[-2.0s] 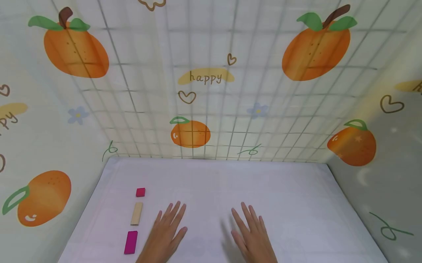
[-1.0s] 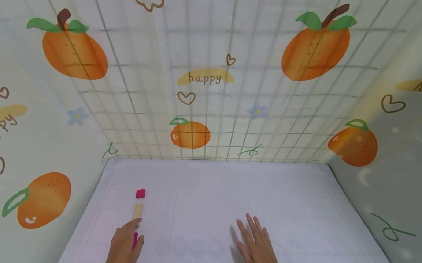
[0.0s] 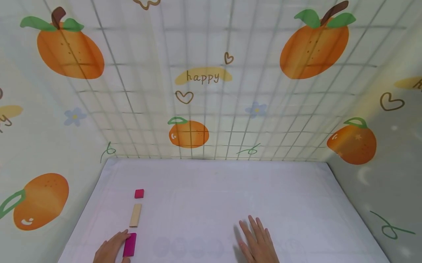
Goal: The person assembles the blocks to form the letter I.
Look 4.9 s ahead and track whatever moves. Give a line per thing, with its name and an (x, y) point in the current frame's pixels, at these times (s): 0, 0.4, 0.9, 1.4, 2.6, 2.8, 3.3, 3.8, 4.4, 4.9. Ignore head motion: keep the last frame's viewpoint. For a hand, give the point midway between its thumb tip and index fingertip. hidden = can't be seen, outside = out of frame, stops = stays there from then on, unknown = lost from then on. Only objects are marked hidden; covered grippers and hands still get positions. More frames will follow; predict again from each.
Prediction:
magenta rectangular block: (130, 245) (130, 245) (131, 244) (138, 242) (193, 236) (198, 235) (204, 238) (214, 241) (220, 245) (220, 245)
left hand: (149, 242) (149, 244) (149, 242) (156, 242) (207, 235) (211, 235) (217, 238) (226, 241) (231, 243) (232, 243)
right hand: (252, 227) (252, 226) (253, 225) (253, 226) (249, 228) (248, 229) (246, 229) (243, 231) (240, 236) (238, 243)

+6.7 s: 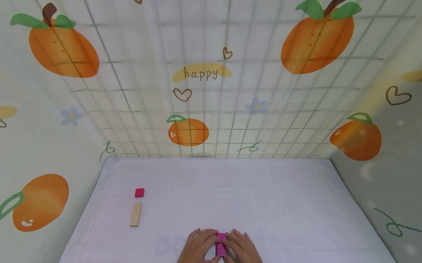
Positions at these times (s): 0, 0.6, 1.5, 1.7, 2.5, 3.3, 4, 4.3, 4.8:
plain wooden rectangular block: (136, 215) (136, 215) (136, 215) (136, 215) (136, 215) (137, 214) (152, 207) (164, 206) (190, 206)
left hand: (234, 242) (233, 242) (169, 211) (157, 209) (153, 213) (154, 214) (169, 209) (181, 208) (204, 209)

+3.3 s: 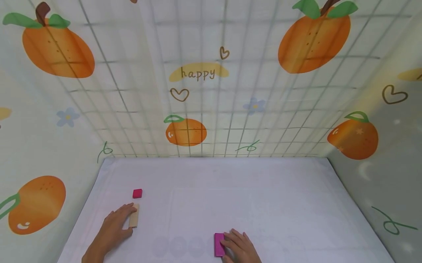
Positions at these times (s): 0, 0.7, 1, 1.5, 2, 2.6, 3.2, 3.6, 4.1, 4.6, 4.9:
plain wooden rectangular block: (134, 216) (150, 209) (161, 207) (188, 207) (202, 210) (213, 215) (218, 218) stops
left hand: (151, 215) (167, 210) (179, 209) (203, 210) (216, 213) (226, 218) (230, 221) (231, 222) (231, 223) (231, 223) (224, 216)

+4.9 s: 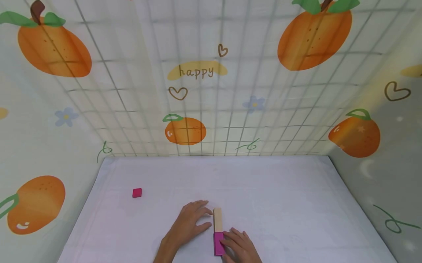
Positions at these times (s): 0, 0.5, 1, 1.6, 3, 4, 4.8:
small red square block: (137, 193) (137, 193) (137, 193) (138, 193) (189, 189) (218, 198) (217, 201)
left hand: (224, 215) (178, 192) (156, 189) (155, 191) (203, 189) (230, 196) (229, 198)

